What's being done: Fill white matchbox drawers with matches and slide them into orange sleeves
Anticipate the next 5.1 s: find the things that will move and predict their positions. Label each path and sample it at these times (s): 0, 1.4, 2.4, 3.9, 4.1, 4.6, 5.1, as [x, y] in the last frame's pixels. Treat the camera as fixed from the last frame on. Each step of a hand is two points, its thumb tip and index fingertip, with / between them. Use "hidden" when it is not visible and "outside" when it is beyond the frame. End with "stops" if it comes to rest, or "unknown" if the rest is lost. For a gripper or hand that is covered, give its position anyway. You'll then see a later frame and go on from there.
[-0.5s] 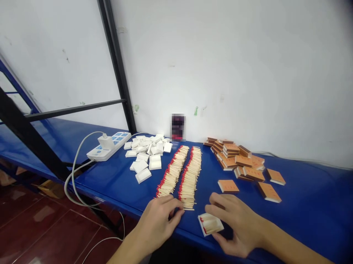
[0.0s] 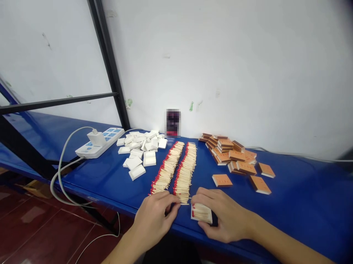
white matchbox drawer with matches: [201, 213] [198, 219] [198, 219] stops
small bunch of red-tipped matches: [181, 202] [180, 203] [180, 206] [181, 206] [180, 206] [181, 207] [181, 211]
left hand: [176, 203]/[180, 207] [177, 205]/[179, 207] [175, 210]/[180, 208] stops
right hand: [204, 221]/[193, 209] [200, 227]/[189, 211] [198, 227]/[186, 213] [198, 225]/[186, 210] [198, 225]/[186, 211] [198, 225]/[187, 212] [198, 226]/[185, 209]

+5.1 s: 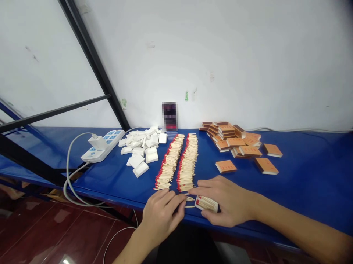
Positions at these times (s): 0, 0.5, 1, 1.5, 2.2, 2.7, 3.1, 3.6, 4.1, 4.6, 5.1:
right hand: [204, 213]/[190, 199] [204, 213]/[193, 202] [203, 213]/[193, 202] [204, 214]/[191, 202] [204, 214]/[190, 203] [204, 216]/[190, 204] [205, 217]/[189, 207] [204, 216]/[190, 207] [204, 215]/[189, 201] [205, 215]/[191, 201] [205, 215]/[194, 203]

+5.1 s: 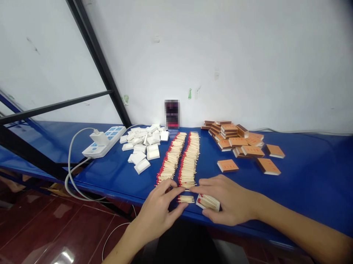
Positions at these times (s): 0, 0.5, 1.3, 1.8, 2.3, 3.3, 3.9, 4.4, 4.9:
left hand: [185, 202]/[188, 191] [185, 202]/[189, 191] [185, 202]/[189, 190] [184, 201]/[188, 194] [185, 201]/[185, 198] [185, 201]/[187, 191] [185, 201]/[187, 192] [185, 202]/[187, 194] [186, 201]/[186, 195]

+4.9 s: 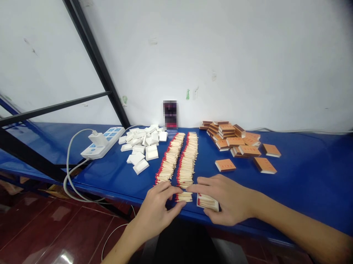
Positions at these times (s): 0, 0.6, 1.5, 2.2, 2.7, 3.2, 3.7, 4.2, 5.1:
small bunch of red-tipped matches: [184, 197] [184, 196] [183, 199] [182, 197] [182, 198] [183, 198] [183, 196] [183, 197] [197, 191]
left hand: [184, 201]/[184, 195] [184, 200]/[184, 195] [184, 200]/[184, 199] [183, 197]/[184, 200] [181, 197]/[183, 201] [180, 196]/[182, 199] [180, 196]/[181, 200] [178, 197]/[180, 202] [192, 192]/[193, 195]
right hand: [208, 210]/[189, 197] [199, 205]/[188, 190] [191, 197]/[193, 204] [190, 198]/[193, 202] [190, 198]/[193, 204] [189, 196]/[194, 204] [190, 195]/[194, 202] [189, 197]/[193, 203] [204, 192]/[206, 197]

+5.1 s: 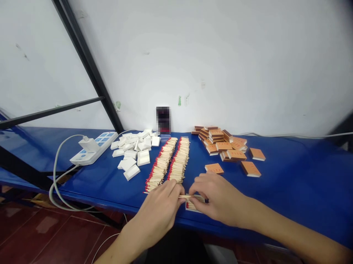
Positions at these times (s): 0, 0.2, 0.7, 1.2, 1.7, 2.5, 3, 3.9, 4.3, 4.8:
small bunch of red-tipped matches: [186, 197] [194, 200] [196, 202] hidden hidden hidden hidden hidden hidden hidden
left hand: [181, 197]/[182, 200] [191, 201]/[192, 205] [173, 203]/[180, 198] [160, 208]/[171, 209] [160, 207]/[173, 207] [165, 210]/[173, 210] [165, 210]/[176, 209] [164, 206]/[167, 212] [184, 203]/[188, 208] [169, 206]/[173, 211]
right hand: [192, 198]/[194, 202] [201, 200]/[206, 210] [204, 200]/[210, 207] [198, 207]/[199, 200] [198, 210]/[190, 210] [192, 211]/[183, 210] [190, 210]/[183, 211] [195, 209]/[185, 202] [192, 211]/[191, 204] [190, 213]/[190, 206]

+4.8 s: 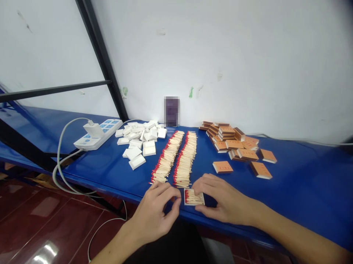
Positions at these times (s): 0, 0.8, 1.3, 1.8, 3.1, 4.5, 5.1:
left hand: [177, 199]/[181, 205] [177, 201]/[181, 202] [177, 201]/[185, 192] [178, 200]/[183, 190] [178, 200]/[184, 187] [178, 200]/[185, 190] [177, 199]/[184, 186]
right hand: [197, 208]/[197, 201] [203, 204]/[200, 198] [204, 206]/[197, 197] [204, 205]/[191, 191] [203, 206]/[192, 196] stops

